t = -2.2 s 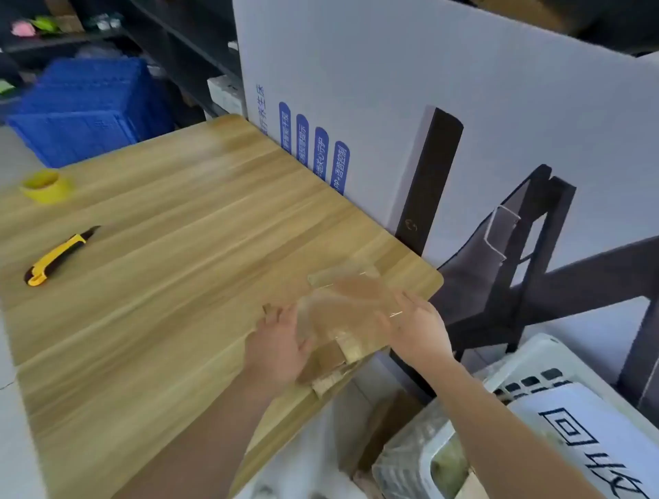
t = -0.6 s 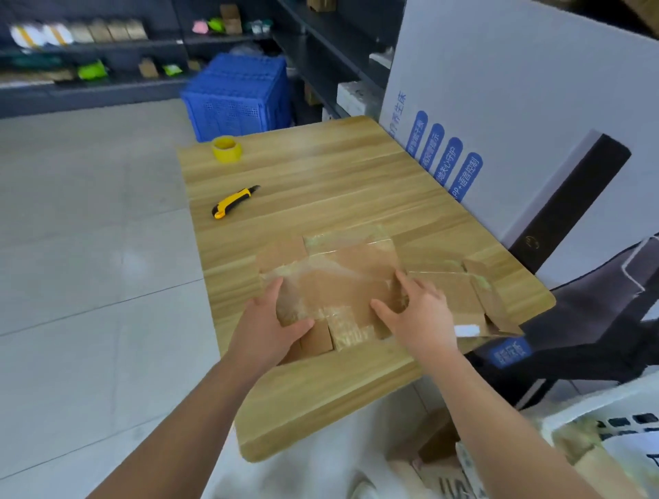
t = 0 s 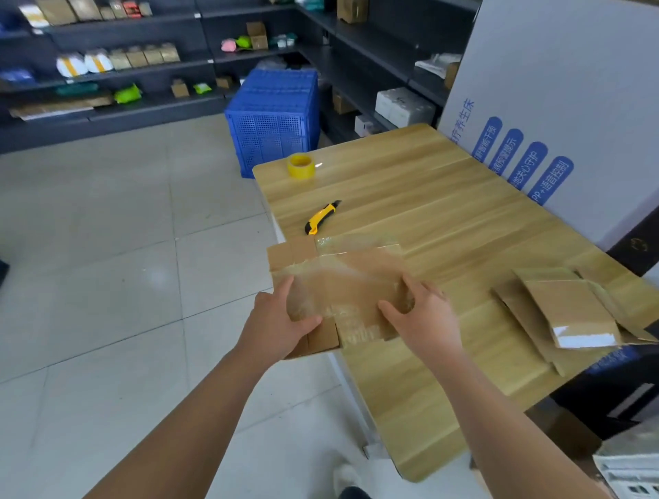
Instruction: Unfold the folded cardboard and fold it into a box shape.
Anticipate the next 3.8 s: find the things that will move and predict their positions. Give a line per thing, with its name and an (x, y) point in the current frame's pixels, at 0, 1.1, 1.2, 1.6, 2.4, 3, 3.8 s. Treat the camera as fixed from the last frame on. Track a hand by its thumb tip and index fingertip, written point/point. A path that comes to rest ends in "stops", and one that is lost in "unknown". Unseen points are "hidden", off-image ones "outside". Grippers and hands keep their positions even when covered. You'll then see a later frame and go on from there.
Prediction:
small brown cardboard box: (338, 293) (284, 195) (284, 194) (294, 193) (287, 168) (284, 163) (293, 167)
left hand: (322, 312)/(291, 270) (267, 195)/(266, 179) (266, 194)/(268, 179) (278, 189)/(283, 179) (290, 147)/(282, 164) (287, 149)/(277, 153) (300, 136)/(298, 162)
right hand: (381, 300)/(403, 275) (302, 203)/(324, 199) (301, 202)/(322, 200) (308, 201)/(326, 204) (305, 173)/(304, 185) (306, 173)/(309, 179) (312, 156)/(310, 173)

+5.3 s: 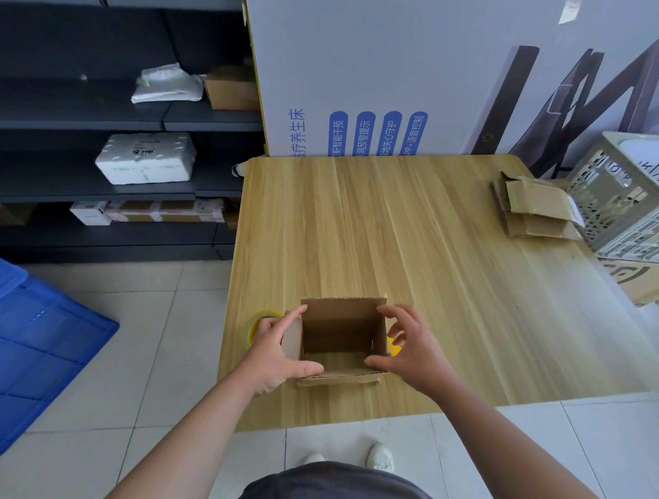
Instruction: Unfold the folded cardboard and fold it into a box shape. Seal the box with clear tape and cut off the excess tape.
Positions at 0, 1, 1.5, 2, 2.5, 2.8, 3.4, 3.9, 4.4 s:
small brown cardboard box: (340, 342) (346, 354) (345, 355) (340, 351) (335, 360) (330, 362) (328, 360) (327, 361) (333, 374)
yellowish roll of clear tape: (265, 326) (265, 326) (265, 326) (265, 326) (265, 326) (265, 326) (261, 332) (293, 311) (330, 325)
left hand: (324, 367)/(309, 303) (326, 373)/(295, 307) (315, 355)/(321, 338) (310, 346)/(312, 315) (306, 348)/(300, 336) (307, 350)/(300, 336) (262, 354)/(261, 331) (281, 333)/(284, 318) (319, 342)/(324, 329)
right hand: (364, 359)/(375, 309) (385, 345)/(377, 337) (380, 344)/(376, 345) (375, 348)/(368, 320) (365, 364)/(361, 333) (349, 370)/(344, 337) (344, 375)/(342, 334) (344, 374)/(341, 333) (334, 358)/(333, 330)

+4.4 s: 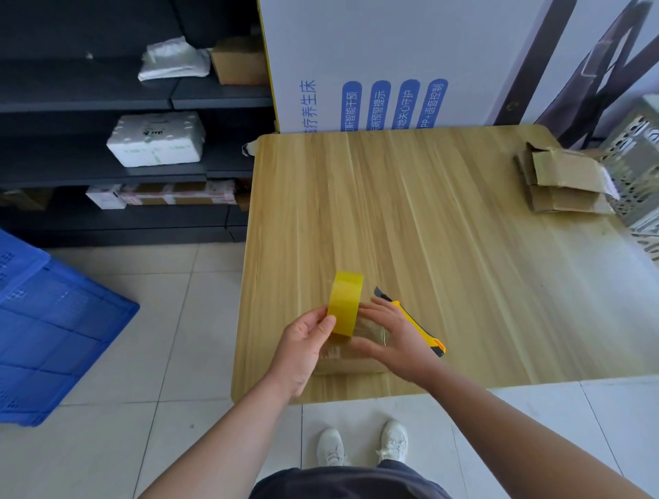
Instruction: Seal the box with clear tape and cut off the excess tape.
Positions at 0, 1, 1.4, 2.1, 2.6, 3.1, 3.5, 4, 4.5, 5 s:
yellowish roll of clear tape: (346, 302) (350, 327) (350, 330) (347, 331) (349, 324) (350, 312) (361, 326) (360, 336) (351, 336) (366, 330)
left hand: (335, 319)/(340, 306) (323, 293)/(323, 295) (314, 288)/(316, 292) (330, 306)/(333, 301) (322, 280)/(326, 287) (312, 309)/(315, 303) (311, 317)/(329, 322) (316, 325)/(319, 335) (302, 322)/(304, 333) (299, 327)/(304, 336)
right hand: (351, 336)/(349, 307) (363, 322)/(358, 331) (361, 328)/(361, 336) (358, 330)/(357, 337) (359, 318)/(355, 326) (361, 297)/(355, 308) (365, 305)/(369, 325) (349, 315)/(359, 325) (344, 316)/(365, 332) (345, 314)/(368, 311)

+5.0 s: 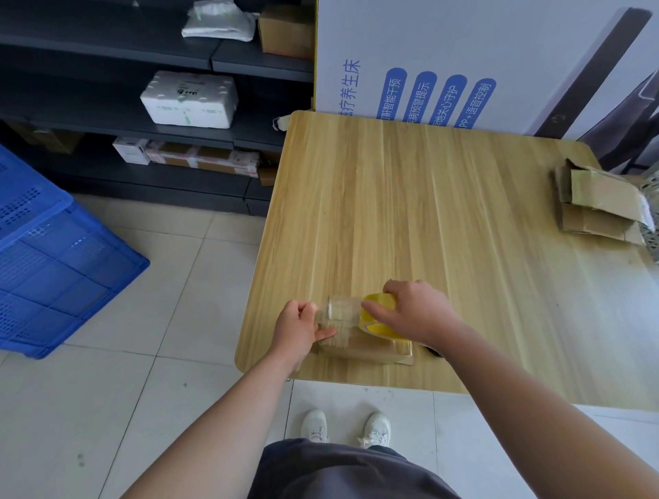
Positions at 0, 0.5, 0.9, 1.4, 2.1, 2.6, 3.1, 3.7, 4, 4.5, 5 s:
small brown cardboard box: (361, 337) (359, 337) (359, 335) (359, 335) (359, 335) (360, 338) (361, 338) (361, 337) (359, 336) (368, 329) (375, 329)
yellowish roll of clear tape: (387, 316) (381, 313) (390, 316) (387, 315) (377, 313) (378, 312) (377, 311) (375, 312) (377, 312) (427, 324) (451, 340)
left hand: (311, 305)/(315, 314) (324, 308)/(314, 306) (316, 289)/(318, 297) (319, 293)/(318, 300) (311, 311)/(313, 314) (315, 306)/(316, 313) (317, 310)/(319, 317) (325, 316)/(327, 315) (340, 346)/(338, 289) (342, 356)/(344, 292) (339, 357)/(344, 295)
right hand: (363, 298)/(384, 300) (352, 292)/(380, 300) (370, 292)/(389, 295) (363, 291)/(385, 296) (340, 296)/(374, 302) (342, 296)/(373, 300) (340, 294)/(372, 301) (339, 295)/(369, 300) (341, 293)/(372, 300) (399, 306)/(432, 317) (418, 325)/(449, 334)

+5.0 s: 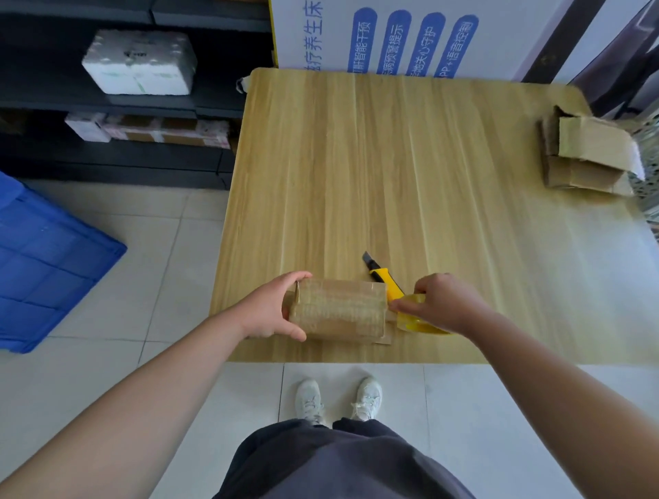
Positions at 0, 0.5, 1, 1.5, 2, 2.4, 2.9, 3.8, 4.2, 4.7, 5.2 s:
small brown cardboard box: (341, 310) (319, 266) (313, 262) (316, 260) (321, 266) (320, 255) (320, 255) (320, 255) (320, 255) (312, 258) (312, 259)
yellowish roll of clear tape: (423, 314) (372, 315) (353, 309) (362, 315) (372, 326) (373, 328) (372, 326) (363, 326) (353, 326) (344, 351) (326, 346)
yellow and black utility knife: (390, 287) (390, 287) (390, 287) (390, 287) (390, 287) (390, 287) (395, 294) (411, 275) (391, 276) hidden hidden
left hand: (307, 340)/(311, 274) (272, 256)/(294, 216) (316, 258)/(305, 227) (330, 264)/(324, 234) (327, 267)/(321, 237) (354, 302)/(329, 312) (356, 303)/(348, 297) (348, 290)/(351, 296) (343, 290)/(341, 299) (333, 309)/(328, 323) (308, 302)/(310, 317)
right hand: (388, 301)/(422, 307) (352, 284)/(379, 308) (354, 294)/(363, 312) (367, 306)/(376, 323) (373, 317)/(388, 332) (373, 317)/(385, 334) (381, 295)/(398, 281) (383, 278)/(392, 280) (385, 276)/(380, 254) (339, 281)/(332, 252) (334, 291)/(329, 255)

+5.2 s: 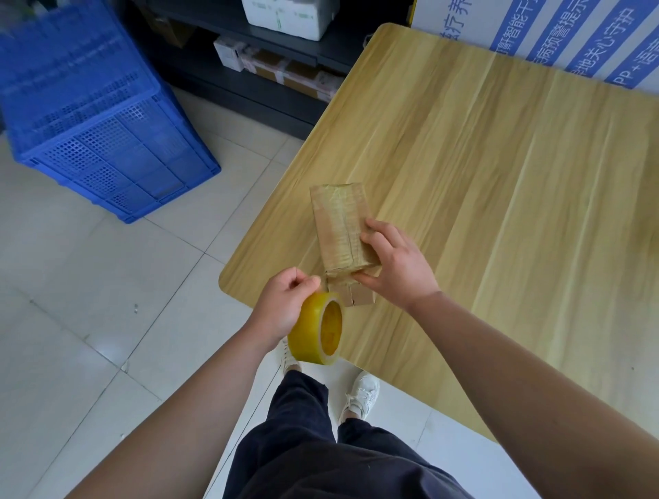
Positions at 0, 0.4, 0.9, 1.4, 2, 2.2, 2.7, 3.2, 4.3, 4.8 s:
small brown cardboard box: (344, 237) (347, 238) (357, 255) (358, 256) (358, 256) (358, 256) (358, 256) (358, 256) (307, 213) (310, 214)
yellowish roll of clear tape: (316, 328) (317, 317) (319, 317) (412, 203) (432, 191) (426, 196) (426, 201) (422, 206) (359, 258) (359, 258)
left hand: (318, 277)/(313, 293) (320, 263)/(315, 276) (317, 260)/(312, 272) (306, 155)/(305, 165) (324, 187)/(322, 197) (318, 193)/(320, 206) (319, 201)/(324, 213) (317, 205)/(322, 217) (336, 182)/(325, 170) (349, 223)/(328, 166)
right hand: (352, 279)/(363, 241) (362, 278)/(365, 239) (375, 291)/(378, 261) (401, 182)/(424, 209) (407, 184)/(437, 187) (402, 190)/(432, 193) (402, 196)/(429, 201) (400, 201)/(425, 207) (359, 242)/(369, 266) (368, 244)/(360, 255)

